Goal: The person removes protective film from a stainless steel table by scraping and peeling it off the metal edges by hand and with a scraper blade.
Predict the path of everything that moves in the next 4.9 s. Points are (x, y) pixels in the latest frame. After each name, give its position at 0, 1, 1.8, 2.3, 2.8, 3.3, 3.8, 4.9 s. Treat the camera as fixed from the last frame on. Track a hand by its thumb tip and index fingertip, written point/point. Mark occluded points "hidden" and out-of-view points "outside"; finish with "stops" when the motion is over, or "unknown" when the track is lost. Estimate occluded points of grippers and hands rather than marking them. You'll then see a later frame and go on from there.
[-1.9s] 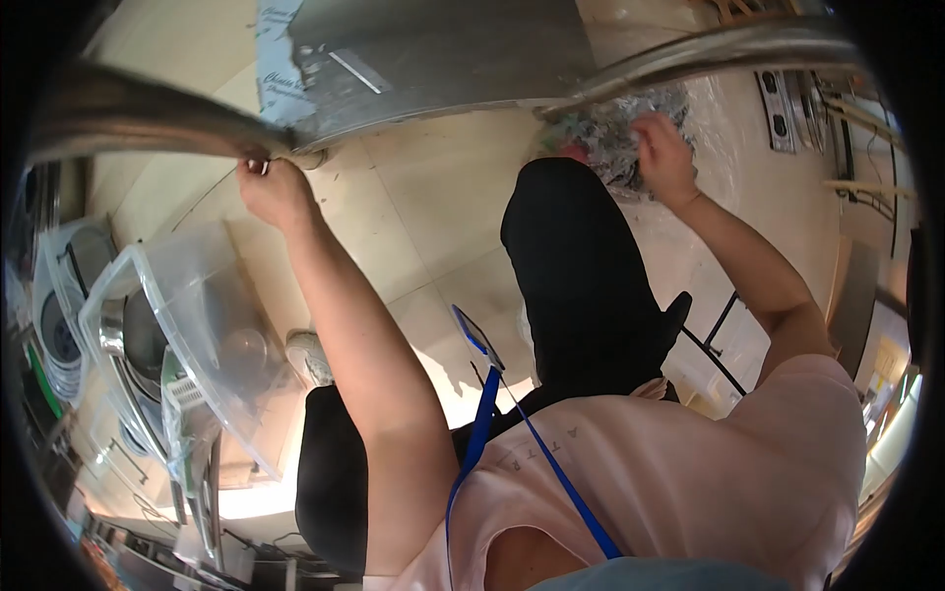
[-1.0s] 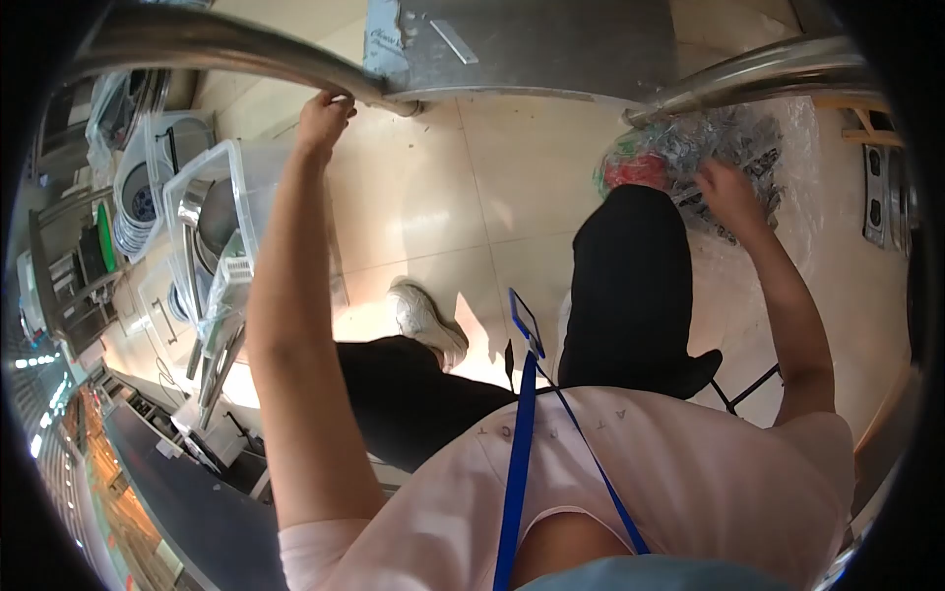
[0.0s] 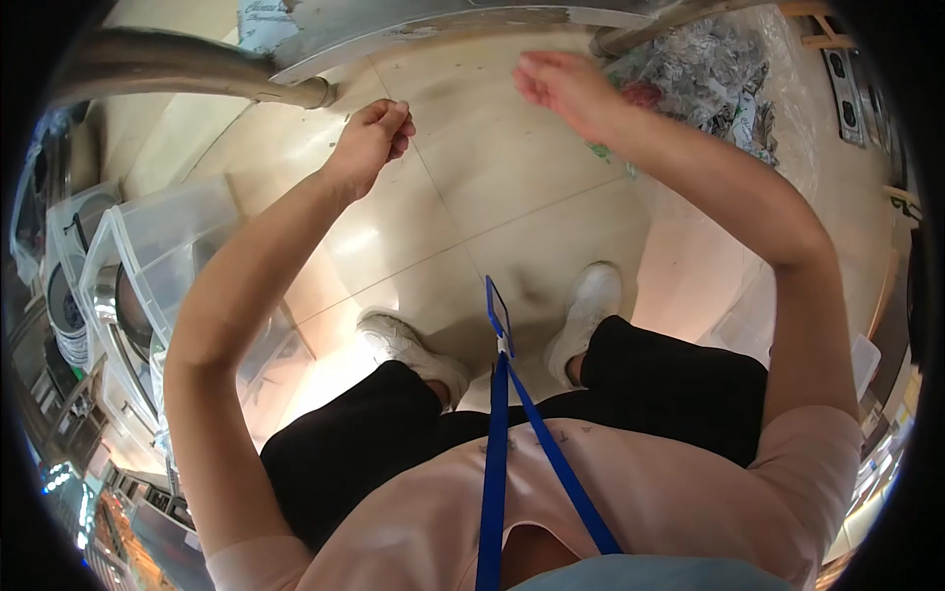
thin metal scraper blade: outside outside outside (526, 103) (512, 104) (466, 90) (424, 94) hidden
left hand: (407, 107)/(408, 120) (387, 89)/(390, 82) (390, 63)/(403, 64) (384, 87)/(395, 94) (393, 97)/(405, 105) (418, 105)/(417, 99) (391, 105)/(392, 98) (296, 91)/(297, 95)
right hand: (522, 62)/(514, 65) (474, 34)/(472, 31) (515, 15)/(520, 9) (541, 92)/(530, 88) (527, 97)/(523, 96) (492, 92)/(486, 89) (429, 89)/(427, 82) (275, 89)/(276, 82)

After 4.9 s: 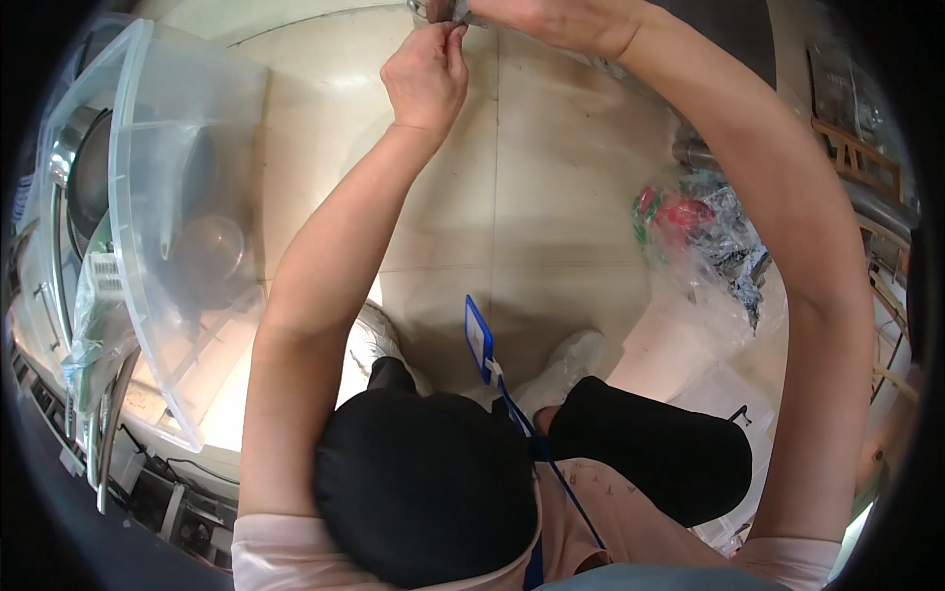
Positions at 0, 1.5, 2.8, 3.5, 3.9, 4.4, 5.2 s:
thin metal scraper blade: hidden (483, 9) (522, 29) (528, 46) (569, 60) (575, 61) (578, 58)
left hand: (459, 30)/(453, 34) (456, 31)/(467, 20) (491, 28)/(505, 46) (494, 49)/(500, 52) (528, 54)/(531, 54) (536, 60)/(534, 59) (540, 61)/(543, 59)
right hand: (490, 14)/(504, 10) (550, 34)/(541, 29) (566, 65)/(556, 77) (567, 58)/(563, 62) (610, 78)/(603, 78) (612, 71)/(608, 74) (614, 69)/(609, 74)

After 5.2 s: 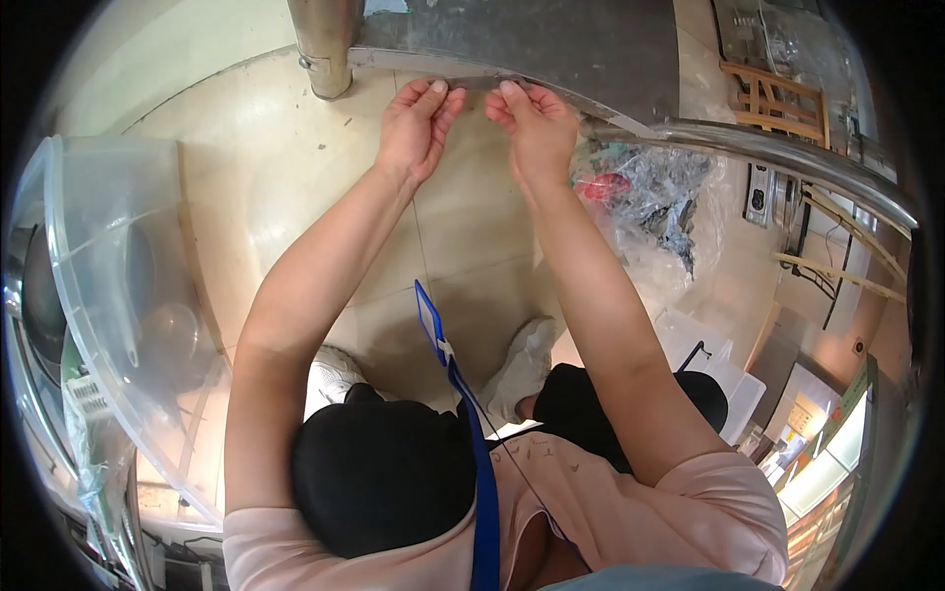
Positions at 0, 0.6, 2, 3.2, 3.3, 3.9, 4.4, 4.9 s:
thin metal scraper blade: (474, 83) (479, 86) (484, 88) (468, 91) (468, 102) (508, 92) (518, 86) (509, 81)
left hand: (437, 86)/(440, 83) (446, 87)/(449, 88) (444, 86)/(448, 87) (440, 97)/(446, 97) (425, 105)/(429, 110) (473, 102)/(481, 79) (499, 69)/(512, 72) (485, 57)/(505, 58)
right hand: (511, 83)/(506, 87) (512, 81)/(506, 88) (515, 85)/(511, 92) (486, 89)/(494, 90) (486, 103)/(495, 103) (538, 111)/(541, 109) (528, 100)/(539, 100) (528, 100)/(538, 105)

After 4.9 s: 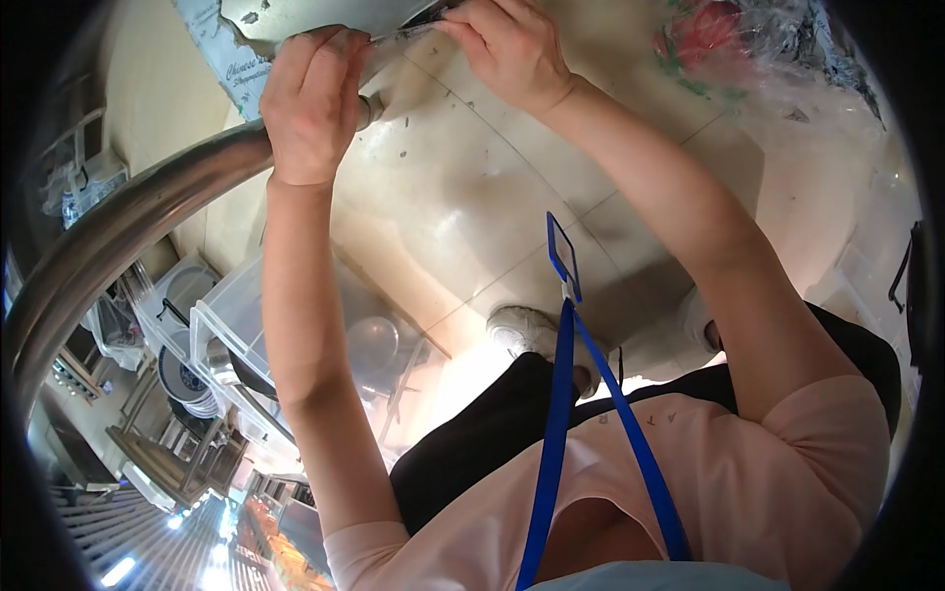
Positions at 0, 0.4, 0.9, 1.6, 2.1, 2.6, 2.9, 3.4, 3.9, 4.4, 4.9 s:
thin metal scraper blade: (402, 37) (395, 45) (392, 48) (394, 45) (391, 51) (383, 57) (377, 59) (383, 58) (365, 68) stops
left hand: (358, 47)/(360, 38) (354, 54)/(351, 53) (352, 58)/(353, 59) (355, 59)/(349, 57) (350, 74)/(349, 71) (345, 68)/(343, 69) (344, 64)/(332, 70) (368, 103)/(364, 97) (368, 100)/(355, 101) (369, 115)/(361, 112) (371, 116)/(363, 113)
right hand: (455, 21)/(466, 18) (440, 33)/(457, 31) (444, 33)/(456, 29) (454, 23)/(458, 19) (451, 37)/(456, 29) (443, 35)/(452, 30) (436, 33)/(454, 31) (426, 51)/(423, 23) (399, 51)/(398, 49) (401, 35)/(401, 49) (400, 42)/(401, 53)

